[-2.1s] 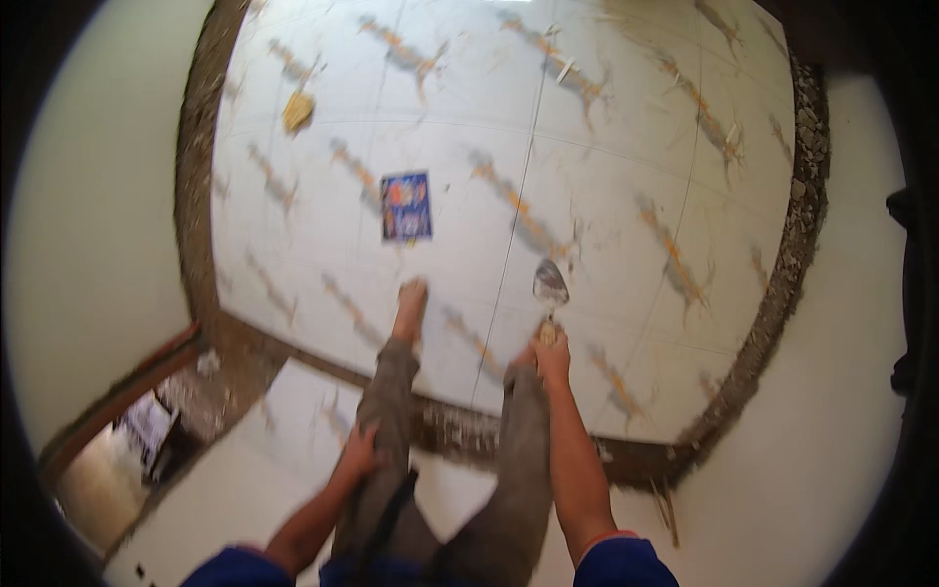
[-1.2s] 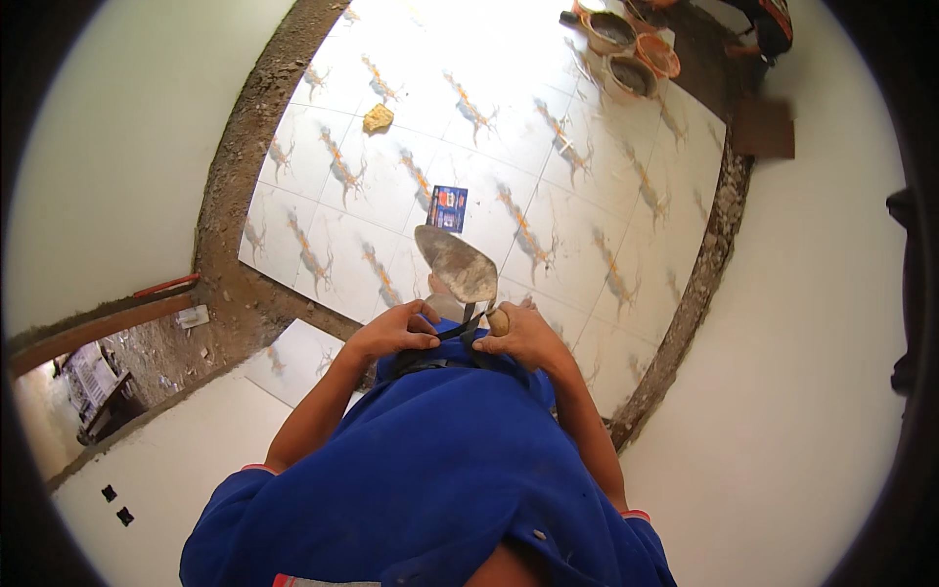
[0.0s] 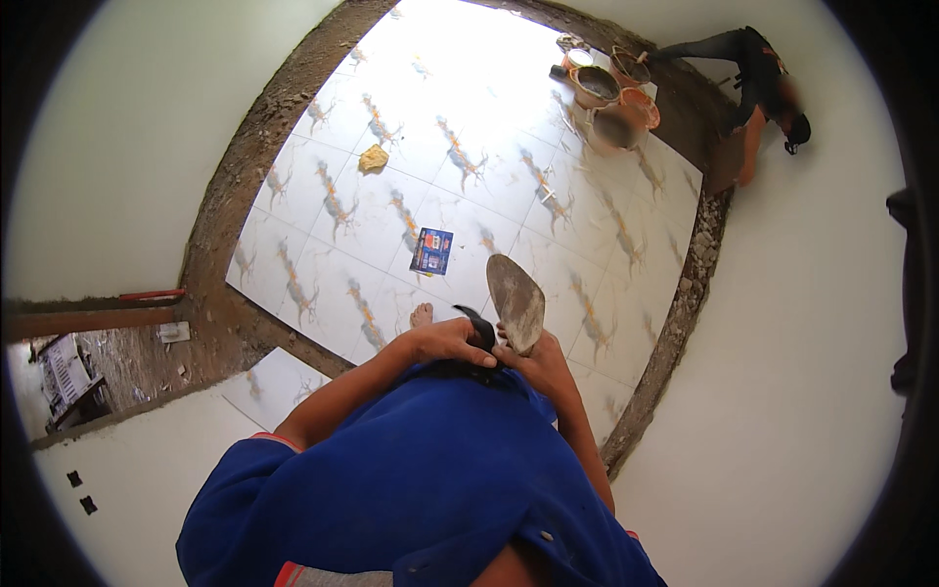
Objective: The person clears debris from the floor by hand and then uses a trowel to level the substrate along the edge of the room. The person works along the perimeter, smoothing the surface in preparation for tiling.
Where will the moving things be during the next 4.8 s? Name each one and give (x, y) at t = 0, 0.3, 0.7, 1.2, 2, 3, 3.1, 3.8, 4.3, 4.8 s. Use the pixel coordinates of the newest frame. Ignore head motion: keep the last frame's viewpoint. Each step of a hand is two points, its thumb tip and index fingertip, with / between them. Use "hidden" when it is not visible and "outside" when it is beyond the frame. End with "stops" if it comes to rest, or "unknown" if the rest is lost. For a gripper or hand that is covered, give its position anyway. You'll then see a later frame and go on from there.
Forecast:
metal trowel with wooden handle: (516, 308) (491, 319) (446, 316) (463, 274) (492, 287) (468, 336) (457, 335) (473, 293) (478, 273) (446, 291)
left hand: (496, 364)/(491, 361) (477, 340)/(480, 341) (445, 317)/(449, 303) (438, 347)/(435, 329) (430, 319)/(438, 315) (457, 327)/(462, 318) (454, 327)/(464, 317) (460, 335)/(469, 337) (457, 350)/(455, 344) (455, 340)/(451, 334)
right hand: (497, 352)/(503, 332) (483, 360)/(490, 335) (460, 337)/(463, 311) (465, 344)/(462, 334) (488, 364)/(485, 349) (483, 319)/(480, 303) (479, 315)/(477, 302) (468, 334)/(470, 313) (469, 326)/(477, 320) (465, 346)/(472, 334)

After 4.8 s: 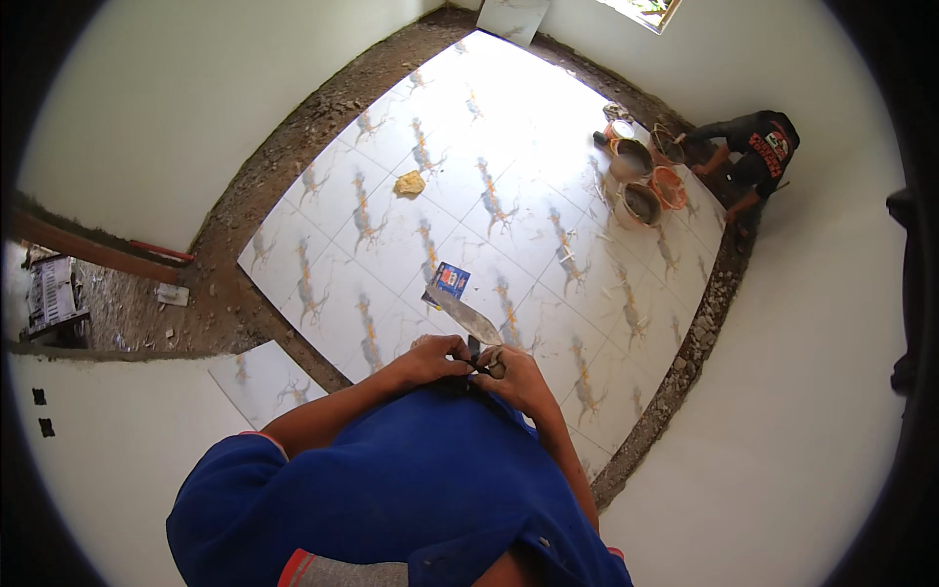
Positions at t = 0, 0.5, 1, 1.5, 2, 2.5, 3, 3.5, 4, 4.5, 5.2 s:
metal trowel with wooden handle: (471, 323) (489, 317) (487, 317) (484, 320) (493, 316) (470, 318) (495, 322) (504, 323) (510, 327) (471, 331) (513, 296)
left hand: (468, 371)/(464, 365) (458, 373)/(453, 363) (456, 377)/(455, 370) (464, 386)/(454, 377) (464, 390)/(458, 372) (460, 378)/(456, 375) (460, 384)/(455, 373) (457, 365)/(456, 373) (425, 399)/(416, 388) (410, 415)/(408, 406) (349, 311)/(347, 316)
right hand: (478, 377)/(485, 368) (476, 379)/(478, 372) (473, 376)/(474, 366) (470, 377)/(475, 363) (474, 374)/(472, 356) (475, 381)/(473, 354) (472, 374)/(478, 357) (488, 383)/(486, 358) (501, 386)/(504, 372) (474, 386)/(478, 374) (504, 330)/(509, 331)

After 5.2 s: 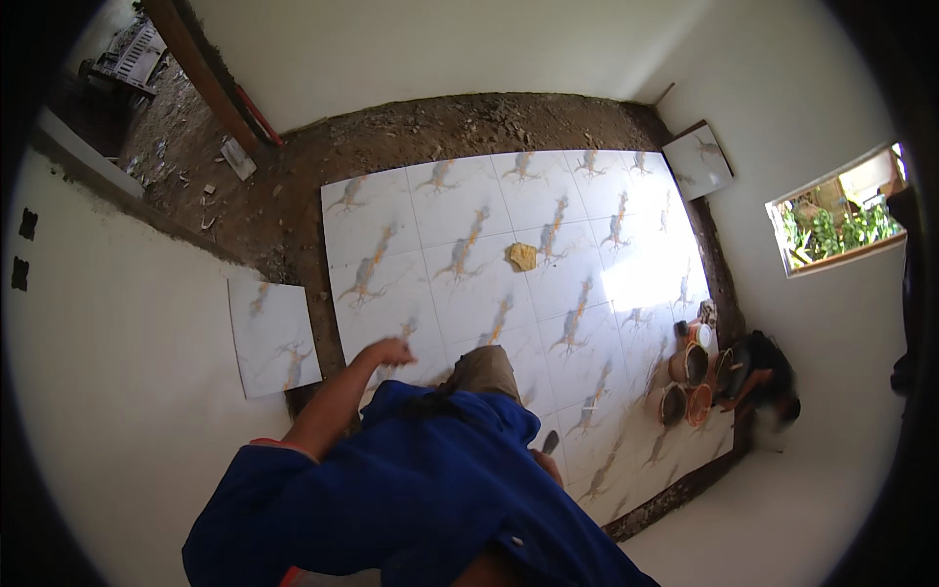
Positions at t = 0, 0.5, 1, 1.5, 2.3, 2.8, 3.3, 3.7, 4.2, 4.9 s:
metal trowel with wooden handle: (550, 443) (542, 305) (527, 224) (559, 160) (548, 130) (532, 110) (513, 107) (499, 106) (523, 133) (527, 150)
left hand: (415, 362)/(407, 359) (398, 314)/(392, 317) (455, 180)/(441, 187) (483, 128)/(477, 135) (519, 126)/(515, 128) (511, 116)/(513, 112) (515, 116)/(514, 113) (525, 111)/(521, 108) (531, 124)/(530, 123) (535, 131)/(535, 128)
right hand: (524, 463)/(526, 465) (529, 339)/(527, 335) (524, 245)/(523, 252) (554, 173)/(554, 184) (539, 138)/(545, 139) (536, 112)/(533, 115) (517, 113)/(516, 118) (495, 115)/(500, 115) (516, 142)/(523, 142) (511, 154)/(517, 158)

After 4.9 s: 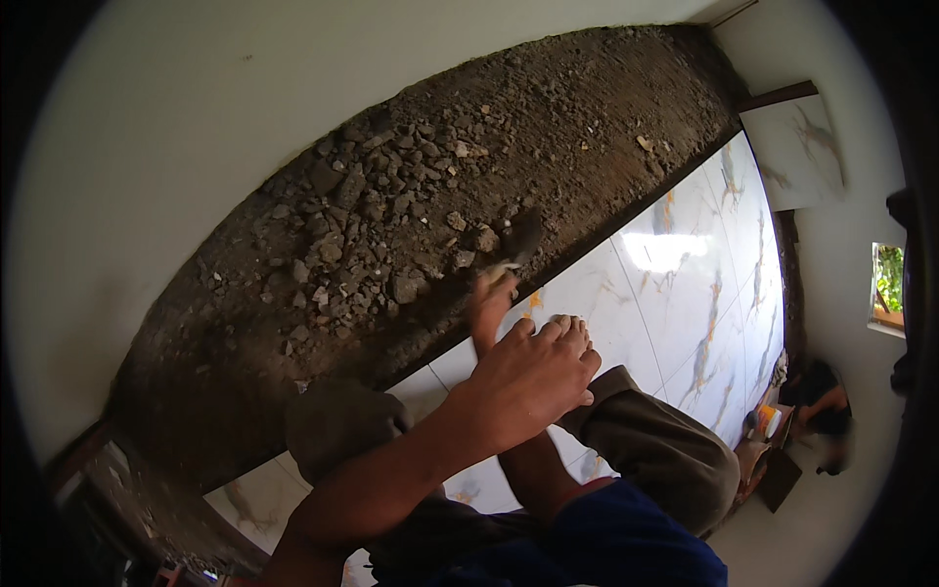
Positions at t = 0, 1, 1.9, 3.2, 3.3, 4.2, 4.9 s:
metal trowel with wooden handle: (516, 247) (336, 273) (468, 165) (467, 131) (491, 128) (512, 105) (546, 84)
left hand: (584, 393)/(580, 358) (552, 373)/(538, 335) (534, 373)/(526, 350) (456, 243)/(445, 239) (449, 240)/(437, 237) (375, 181)/(354, 205) (374, 191)/(350, 210)
right hand: (477, 279)/(495, 278) (368, 290)/(367, 266) (432, 216)/(442, 213) (473, 151)/(473, 157) (497, 148)/(496, 153) (540, 126)/(547, 117) (576, 95)/(585, 95)

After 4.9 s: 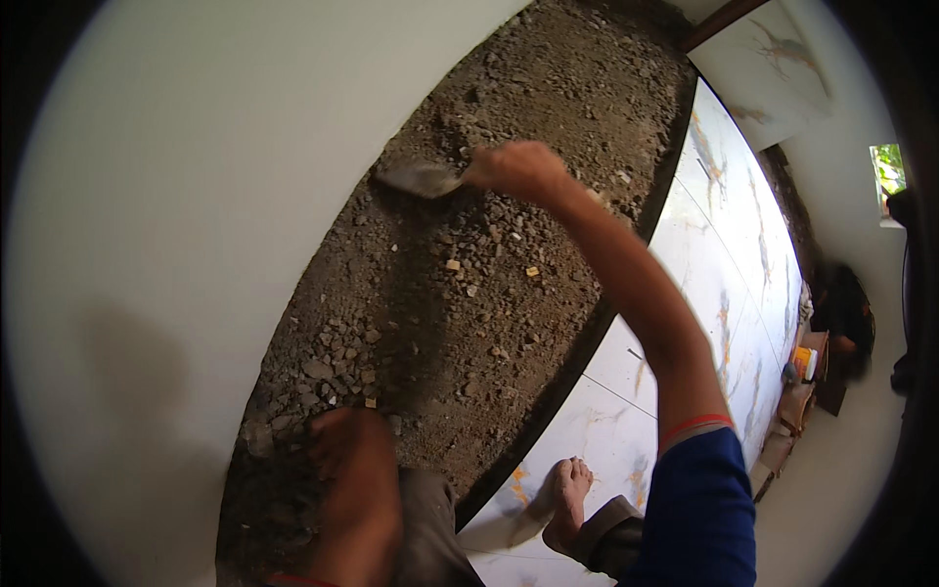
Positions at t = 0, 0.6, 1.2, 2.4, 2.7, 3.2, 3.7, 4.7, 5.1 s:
metal trowel with wooden handle: (431, 181) (470, 136) (466, 149) (481, 197) (576, 144) (591, 117) (625, 99) (569, 112) (550, 185)
right hand: (478, 179)/(490, 166) (497, 161)/(509, 172) (456, 179)/(458, 189) (501, 238)/(500, 239) (571, 166)/(570, 169) (599, 137)/(591, 147) (614, 127)/(623, 128) (585, 170)/(590, 173) (584, 209)/(590, 205)

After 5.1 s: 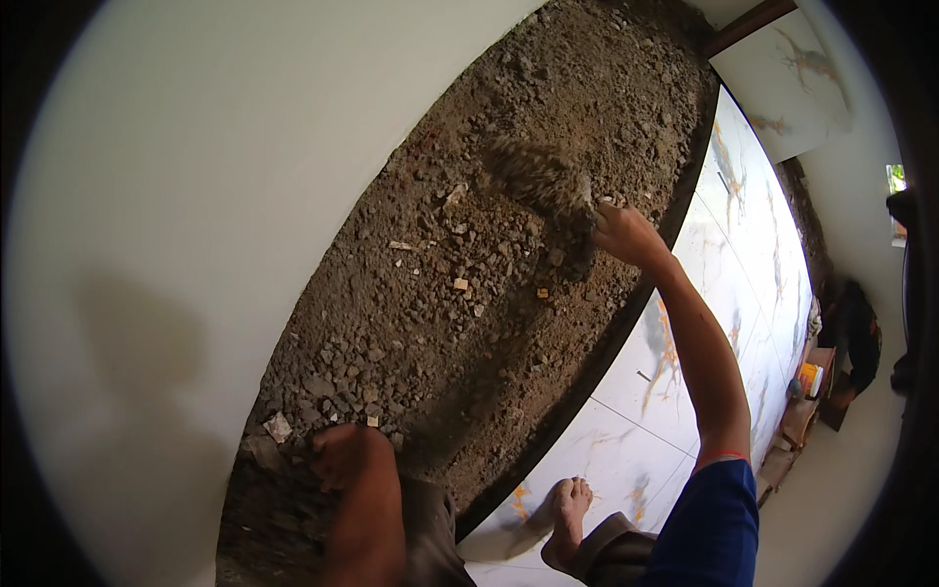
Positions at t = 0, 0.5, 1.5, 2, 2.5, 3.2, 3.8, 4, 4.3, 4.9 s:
metal trowel with wooden handle: (565, 195) (557, 203) (493, 120) (468, 173) (639, 151) (486, 276) (532, 325) (566, 308) (519, 381) (457, 372)
left hand: (330, 433)/(320, 446) (332, 436)/(323, 448) (334, 436)/(325, 447) (323, 427)/(312, 439) (325, 416)/(313, 429) (319, 421)/(311, 439) (316, 408)/(310, 427) (318, 405)/(311, 423) (316, 401)/(309, 420) (313, 420)/(310, 438)
right hand: (600, 222)/(605, 218) (593, 238)/(598, 237) (502, 160)/(511, 157) (488, 232)/(499, 207) (641, 204)/(648, 188) (533, 341)/(527, 317) (587, 357)/(577, 337) (601, 342)/(595, 319) (581, 376)/(563, 371) (492, 414)/(480, 400)

